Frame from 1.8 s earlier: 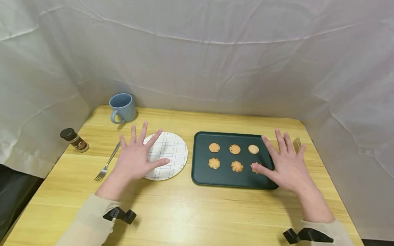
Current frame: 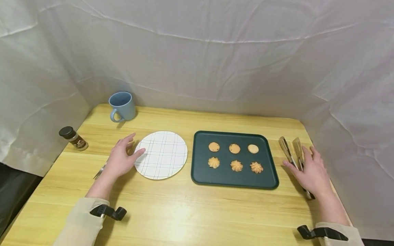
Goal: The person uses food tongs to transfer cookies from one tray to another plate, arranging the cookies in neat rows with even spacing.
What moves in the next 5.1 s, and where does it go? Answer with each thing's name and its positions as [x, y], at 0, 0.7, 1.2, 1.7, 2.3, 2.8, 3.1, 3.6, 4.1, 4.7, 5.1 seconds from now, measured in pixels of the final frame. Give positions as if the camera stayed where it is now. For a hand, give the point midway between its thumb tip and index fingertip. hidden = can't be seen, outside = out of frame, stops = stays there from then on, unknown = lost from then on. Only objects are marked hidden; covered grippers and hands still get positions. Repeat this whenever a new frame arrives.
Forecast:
metal food tongs: [298, 163] [298, 163] [299, 162] [300, 161] [302, 157] [296, 154] [290, 152] [285, 151] [284, 152] stops
right hand: [296, 153] [297, 156] [296, 159] [297, 158] [297, 156] [289, 152] [283, 150] [277, 150] stops

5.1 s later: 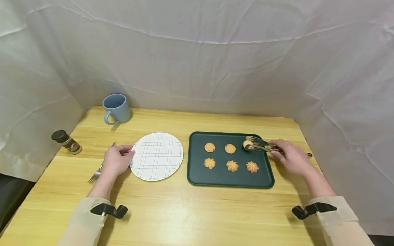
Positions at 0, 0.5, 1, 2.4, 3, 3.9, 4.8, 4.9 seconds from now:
metal food tongs: [275, 148] [267, 144] [251, 140] [216, 139] [204, 141] [195, 144] [207, 142] [210, 142]
pale plain round cookie: [247, 145] [239, 141] [224, 139] [191, 142] [180, 144] [174, 147] [173, 151] [173, 151]
right hand: [271, 147] [263, 143] [248, 139] [213, 140] [201, 142] [193, 144] [204, 143] [206, 142]

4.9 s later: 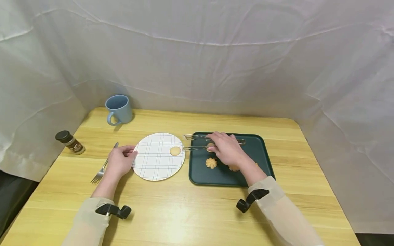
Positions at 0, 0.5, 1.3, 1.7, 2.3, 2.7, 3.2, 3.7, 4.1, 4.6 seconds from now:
metal food tongs: [211, 142] [227, 144] [246, 147] [254, 149] [256, 149] [255, 149] [255, 148] [249, 144] [239, 142] [224, 140]
round chocolate chip cookie: [232, 148] [232, 148] [232, 148] [232, 148] [232, 148] [232, 147] [231, 145] [225, 142] [215, 142] [199, 141]
right hand: [208, 142] [223, 145] [242, 148] [249, 149] [252, 148] [252, 147] [252, 147] [245, 143] [236, 142] [220, 141]

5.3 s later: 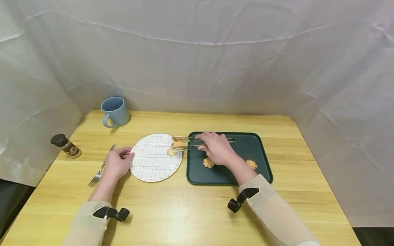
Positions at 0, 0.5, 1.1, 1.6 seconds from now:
metal food tongs: [201, 142] [189, 144] [180, 146] [180, 147]
round chocolate chip cookie: [178, 145] [167, 147] [159, 149] [158, 151]
right hand: [197, 143] [186, 145] [177, 146] [177, 146]

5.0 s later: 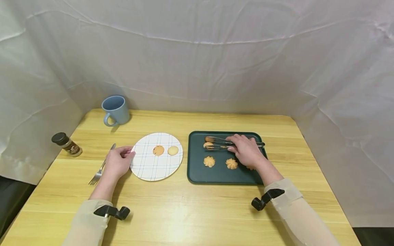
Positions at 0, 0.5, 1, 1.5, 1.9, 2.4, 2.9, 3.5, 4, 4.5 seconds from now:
metal food tongs: [231, 144] [231, 143] [222, 139] [211, 139] [198, 140] [184, 142] [176, 143] [167, 146] stops
round chocolate chip cookie: [209, 146] [208, 144] [199, 142] [188, 142] [175, 143] [161, 146] [153, 147] [145, 150] stops
right hand: [228, 144] [227, 142] [220, 139] [207, 139] [195, 140] [182, 142] [174, 142] [165, 144] stops

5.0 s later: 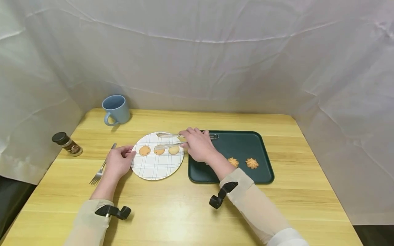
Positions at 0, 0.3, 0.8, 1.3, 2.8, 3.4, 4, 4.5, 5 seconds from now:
metal food tongs: hidden [195, 138] [215, 143] [229, 150] [235, 158] [236, 156] [229, 152] [218, 152] [208, 153]
flower-shaped butter cookie: hidden [210, 161] [210, 161] [210, 161] [210, 160] [210, 158] [202, 154] [191, 154] [182, 155]

